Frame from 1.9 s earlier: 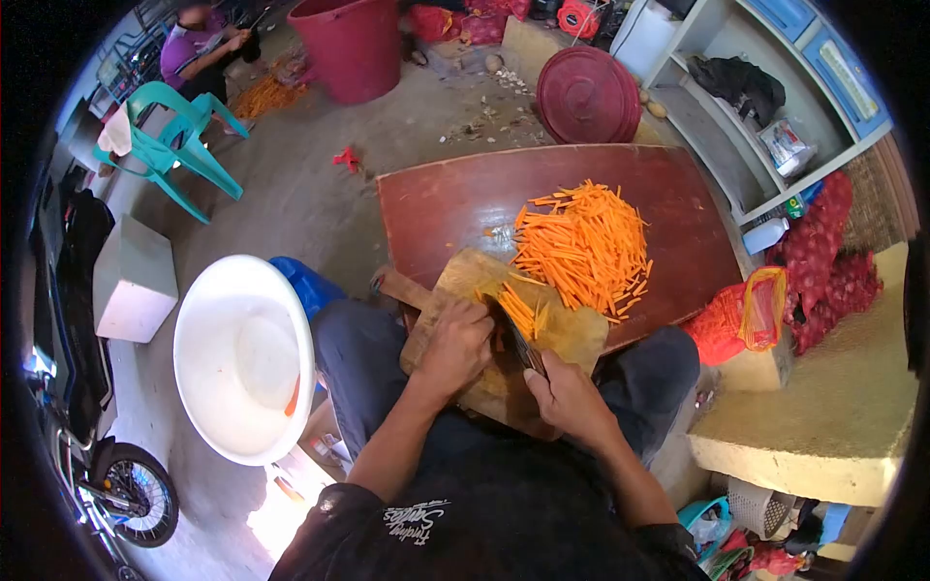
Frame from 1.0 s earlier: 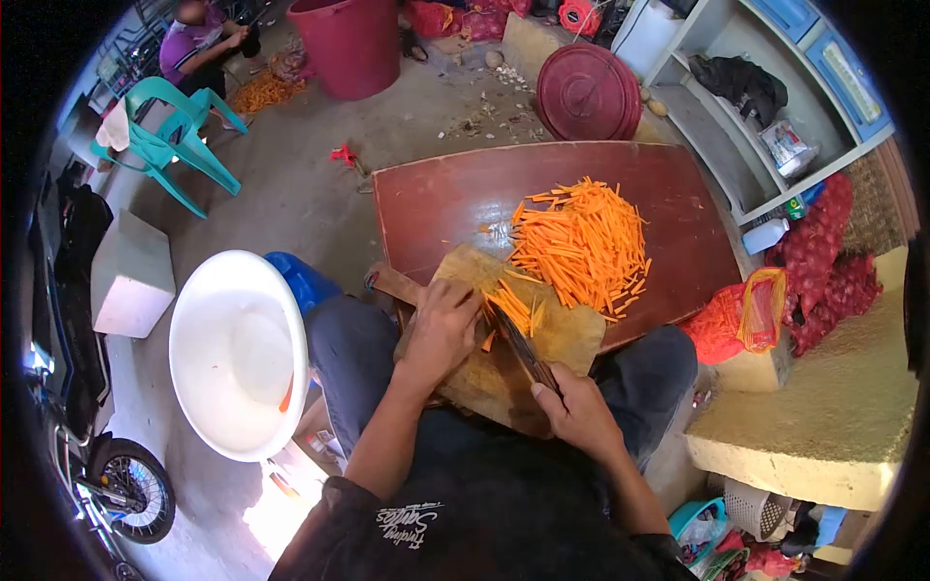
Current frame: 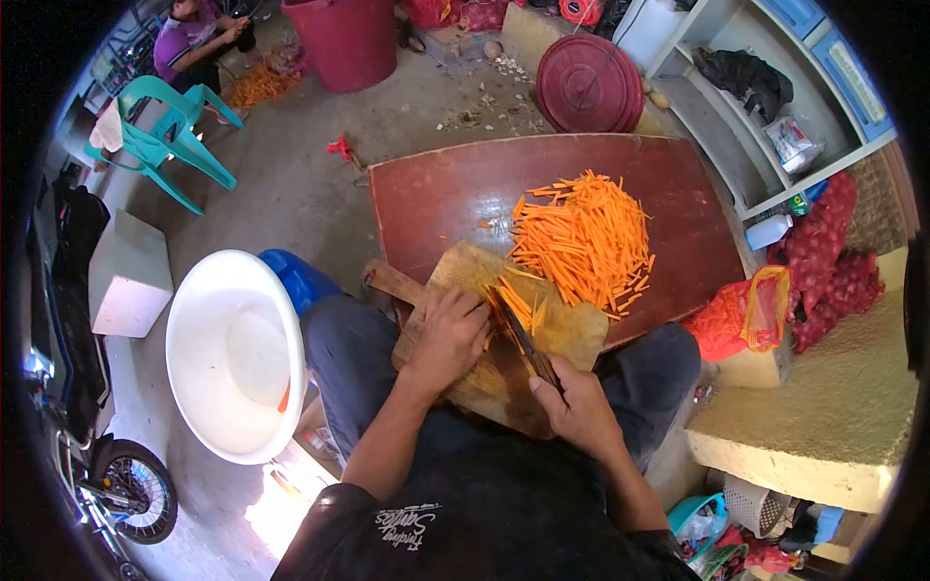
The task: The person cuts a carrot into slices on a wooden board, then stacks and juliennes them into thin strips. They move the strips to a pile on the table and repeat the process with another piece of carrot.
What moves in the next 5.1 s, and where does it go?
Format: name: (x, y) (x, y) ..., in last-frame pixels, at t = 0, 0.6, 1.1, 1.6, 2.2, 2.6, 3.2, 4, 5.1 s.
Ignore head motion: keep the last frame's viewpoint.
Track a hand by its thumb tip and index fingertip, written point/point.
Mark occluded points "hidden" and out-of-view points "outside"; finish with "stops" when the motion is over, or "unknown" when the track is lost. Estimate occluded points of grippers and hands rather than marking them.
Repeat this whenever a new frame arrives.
stack of carrot slices: (488, 308) (492, 314) (491, 316) (485, 308) (492, 319) (486, 305) (492, 318) (488, 307) (496, 325)
left hand: (486, 327)/(485, 312) (488, 345)/(490, 337) (481, 340)/(482, 335) (476, 340)/(478, 334) (481, 321)/(486, 314) (474, 335)/(482, 321) (477, 328)/(479, 314) (476, 330)/(479, 321) (496, 322)/(492, 309)
right hand: (534, 380)/(539, 367) (540, 394)/(542, 378) (535, 391)/(537, 368) (525, 380)/(533, 369) (539, 383)/(545, 377) (527, 378)/(541, 376) (535, 381)/(543, 370) (526, 378)/(534, 373) (549, 368)/(550, 386)

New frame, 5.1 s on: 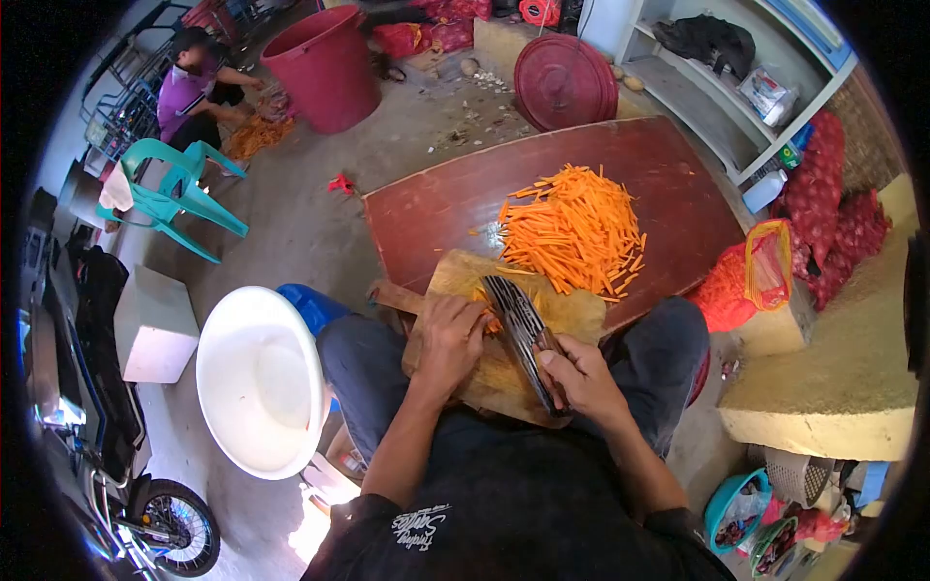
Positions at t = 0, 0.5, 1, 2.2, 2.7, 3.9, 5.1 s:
cleaver knife with wooden handle: (525, 334) (509, 346) (527, 343) (518, 373) (512, 374) (510, 366) (503, 364)
stack of carrot slices: (490, 321) hidden hidden (483, 347) (480, 350) (476, 335) hidden
left hand: (490, 318)/(483, 306) (482, 329)/(480, 289) (514, 329)/(515, 292) (483, 356)/(484, 333) (482, 363)/(485, 353) (468, 365)/(475, 339) (465, 354)/(469, 337)
right hand: (542, 353)/(546, 370) (536, 390)/(539, 360) (542, 379)/(528, 348) (553, 409)/(551, 391) (540, 407)/(536, 385) (527, 390)/(527, 369) (516, 389)/(521, 377)

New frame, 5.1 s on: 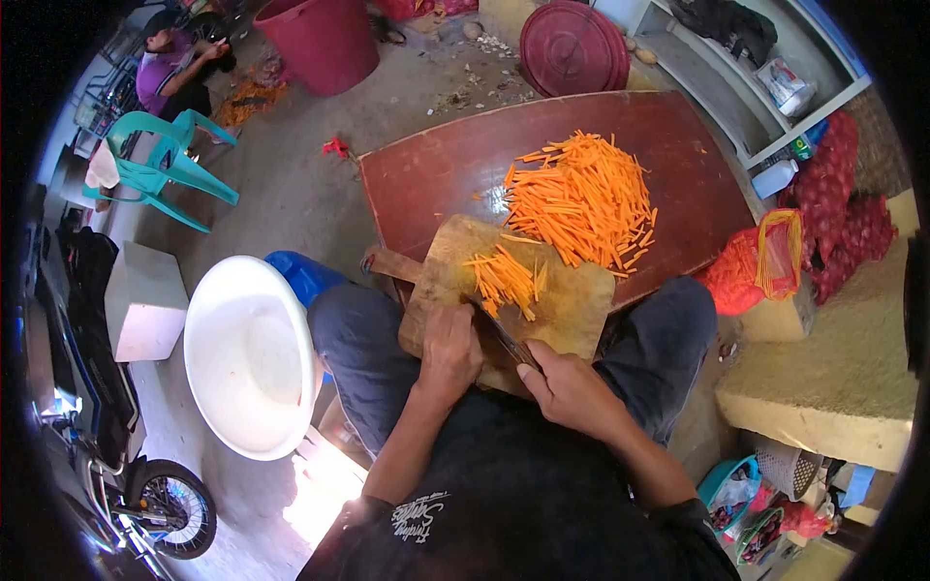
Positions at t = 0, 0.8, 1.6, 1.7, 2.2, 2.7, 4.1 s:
cleaver knife with wooden handle: (506, 338) (499, 337) (595, 198) (605, 213) (524, 289) (537, 289) (537, 289)
left hand: (466, 328)/(472, 309) (454, 321)/(448, 317) (476, 334)/(474, 331) (475, 332)/(475, 329) (475, 330)/(474, 327) (416, 221)/(411, 213) (401, 230)/(420, 211)
right hand: (522, 367)/(526, 354) (521, 369)/(527, 356) (612, 236)/(610, 233) (616, 245)/(616, 232) (569, 315)/(569, 297) (666, 226)/(678, 206) (668, 243)/(673, 230)

